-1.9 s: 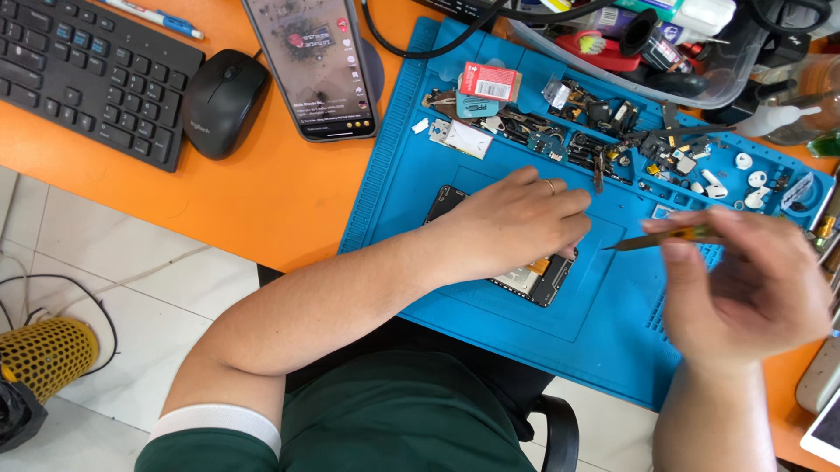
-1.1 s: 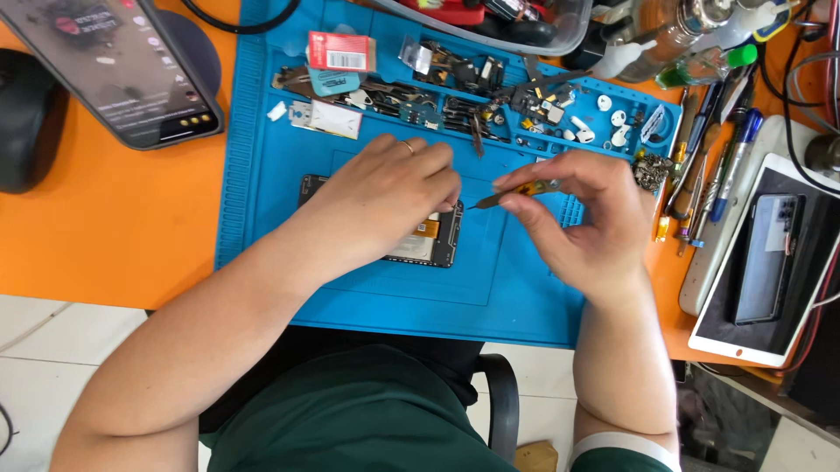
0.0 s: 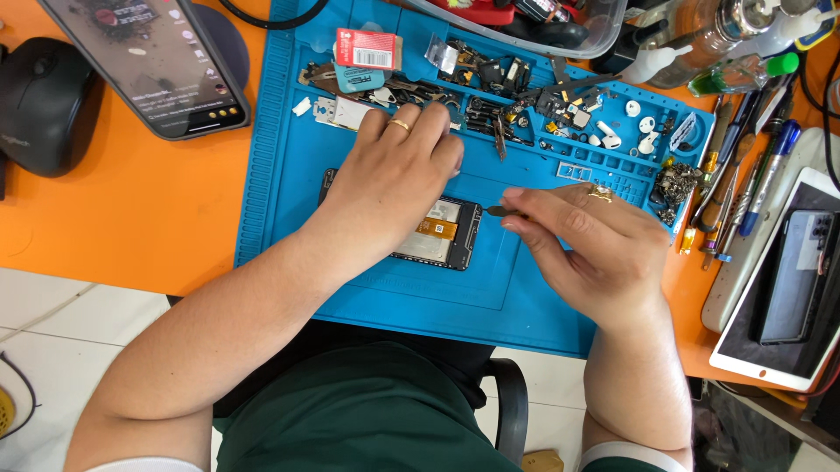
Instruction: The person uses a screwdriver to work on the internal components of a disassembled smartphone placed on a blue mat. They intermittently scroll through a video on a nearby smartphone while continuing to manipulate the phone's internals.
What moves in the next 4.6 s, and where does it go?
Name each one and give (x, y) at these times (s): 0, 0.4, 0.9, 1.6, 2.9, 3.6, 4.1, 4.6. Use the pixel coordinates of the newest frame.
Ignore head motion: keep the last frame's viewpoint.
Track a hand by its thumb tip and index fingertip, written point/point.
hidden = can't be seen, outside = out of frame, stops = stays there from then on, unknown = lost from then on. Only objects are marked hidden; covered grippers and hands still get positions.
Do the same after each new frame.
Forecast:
left hand: (430, 169)/(440, 159) (463, 159)/(466, 159) (475, 203)/(465, 197) (471, 202)/(463, 198) (473, 202)/(463, 200) (484, 229)/(500, 201) (365, 67)/(327, 87) (453, 135)/(416, 121)

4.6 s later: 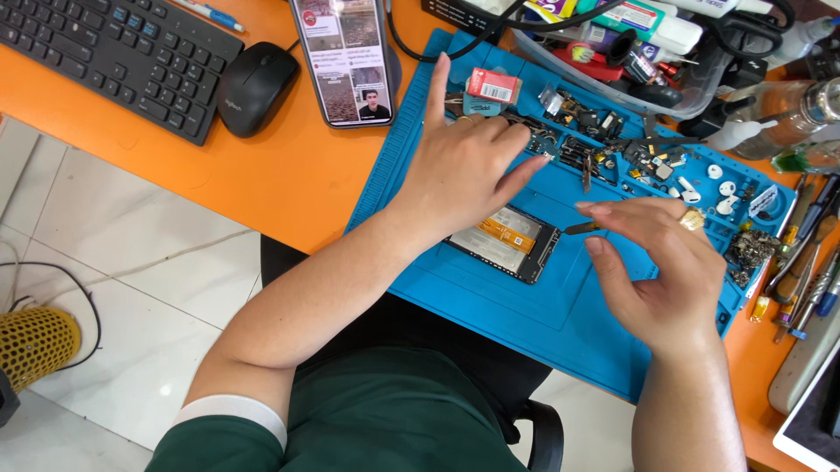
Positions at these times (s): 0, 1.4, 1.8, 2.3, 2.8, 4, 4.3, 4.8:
left hand: (549, 156)/(517, 144) (505, 101)/(484, 101) (532, 145)/(517, 146) (496, 121)/(487, 114) (517, 137)/(505, 138) (502, 130)/(490, 106) (503, 129)/(490, 107) (508, 136)/(494, 118)
right hand: (592, 233)/(597, 222) (575, 254)/(590, 237) (587, 238)/(593, 231) (591, 244)/(615, 216) (595, 233)/(617, 213) stops

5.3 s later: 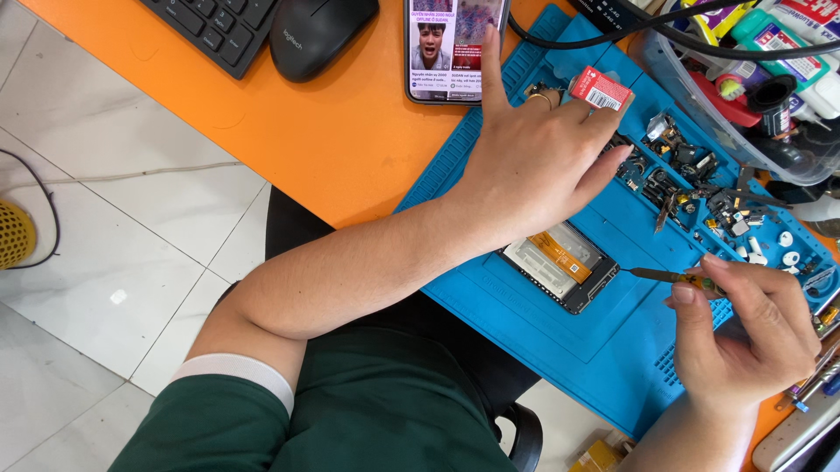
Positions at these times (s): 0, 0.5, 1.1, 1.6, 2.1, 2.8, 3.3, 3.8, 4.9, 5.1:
smartphone with lit screen playing videos: (454, 26) (454, 26) outside outside outside stops
left hand: (627, 146)/(608, 119) (632, 123)/(592, 121) (635, 137)/(604, 127) (632, 138)/(600, 129) (634, 147)/(604, 130) (636, 127)/(599, 127) (634, 124)/(594, 130) (622, 100)/(591, 100) (614, 83)/(575, 104) (616, 87)/(574, 102)

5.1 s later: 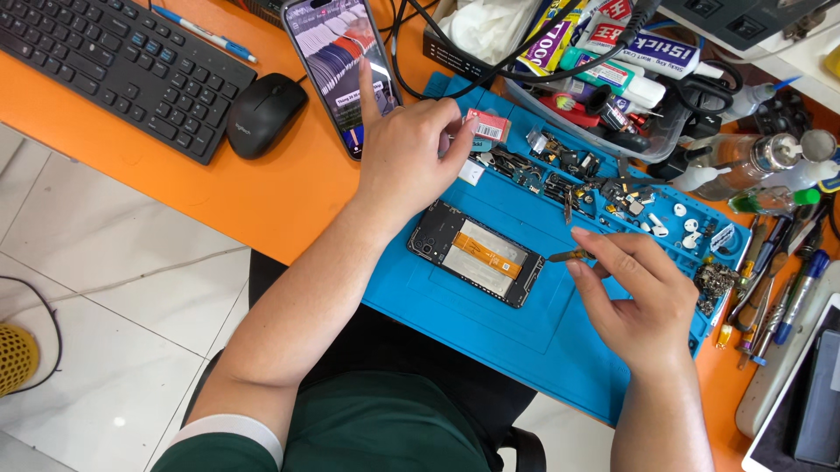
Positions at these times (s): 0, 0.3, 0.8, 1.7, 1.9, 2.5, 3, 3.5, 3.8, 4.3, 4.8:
smartphone with lit screen playing videos: (344, 66) (344, 66) (344, 66) (344, 66) (344, 66) (345, 78) (345, 80) (331, 88) (331, 92) (339, 90) (342, 88)
left hand: (475, 123)/(451, 140) (469, 121)/(453, 142) (471, 124)/(454, 142) (479, 127)/(457, 142) (493, 142)/(476, 150) (347, 123)/(286, 76) (317, 113)/(287, 67) (298, 110)/(315, 89) (362, 156)/(292, 91) (378, 141)/(297, 77) (378, 131)/(298, 74)

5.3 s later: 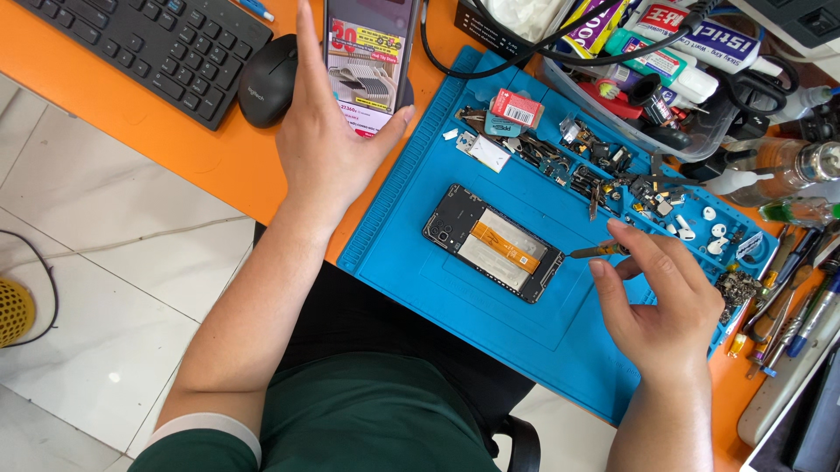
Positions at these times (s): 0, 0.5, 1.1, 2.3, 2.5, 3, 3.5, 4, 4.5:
left hand: (409, 103)/(305, 16) (410, 106)/(315, 19) (413, 107)/(306, 25) (416, 115)/(344, 37) (421, 120)/(351, 37) (410, 113)/(310, 22) stops
right hand: (598, 259)/(614, 228) (598, 257)/(613, 228) (597, 260)/(613, 229) (596, 259)/(614, 226) (597, 258)/(614, 227) (596, 260)/(614, 227) (598, 261)/(609, 243) (614, 261)/(605, 234) (622, 261)/(608, 244)

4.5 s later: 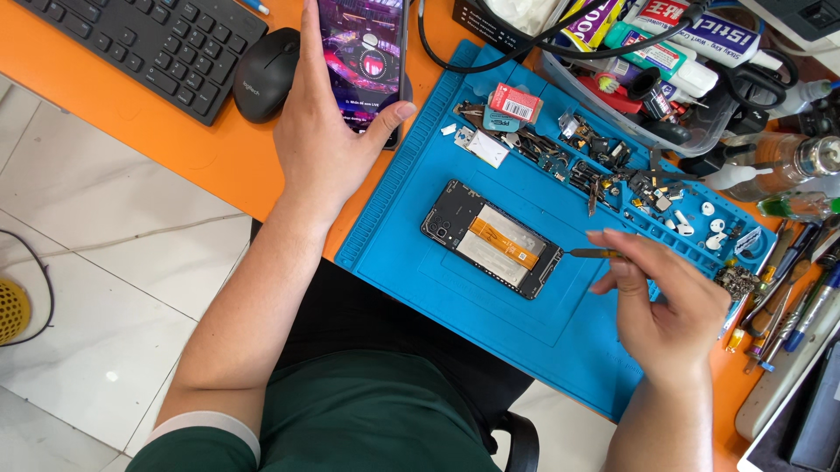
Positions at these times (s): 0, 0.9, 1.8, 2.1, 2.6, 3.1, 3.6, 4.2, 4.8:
yellow-handled precision screwdriver: (604, 253) (603, 255) (602, 249) (621, 250) (590, 244) (582, 238) (597, 239) (629, 232) (640, 249)
left hand: (412, 106)/(309, 13) (407, 99)/(308, 13) (511, 216)/(506, 159) (551, 267)/(557, 234) (558, 253)/(550, 249) (561, 255)/(577, 239) (564, 257)/(566, 239) (572, 249)/(565, 235) (566, 186)/(559, 174)
right hand: (622, 257)/(608, 240) (609, 258)/(616, 242) (618, 255)/(607, 244) (612, 255)/(626, 242) (595, 268)/(594, 256) (596, 261)/(592, 247) (606, 253)/(610, 236) (628, 227)/(627, 210) (622, 235)/(626, 245)

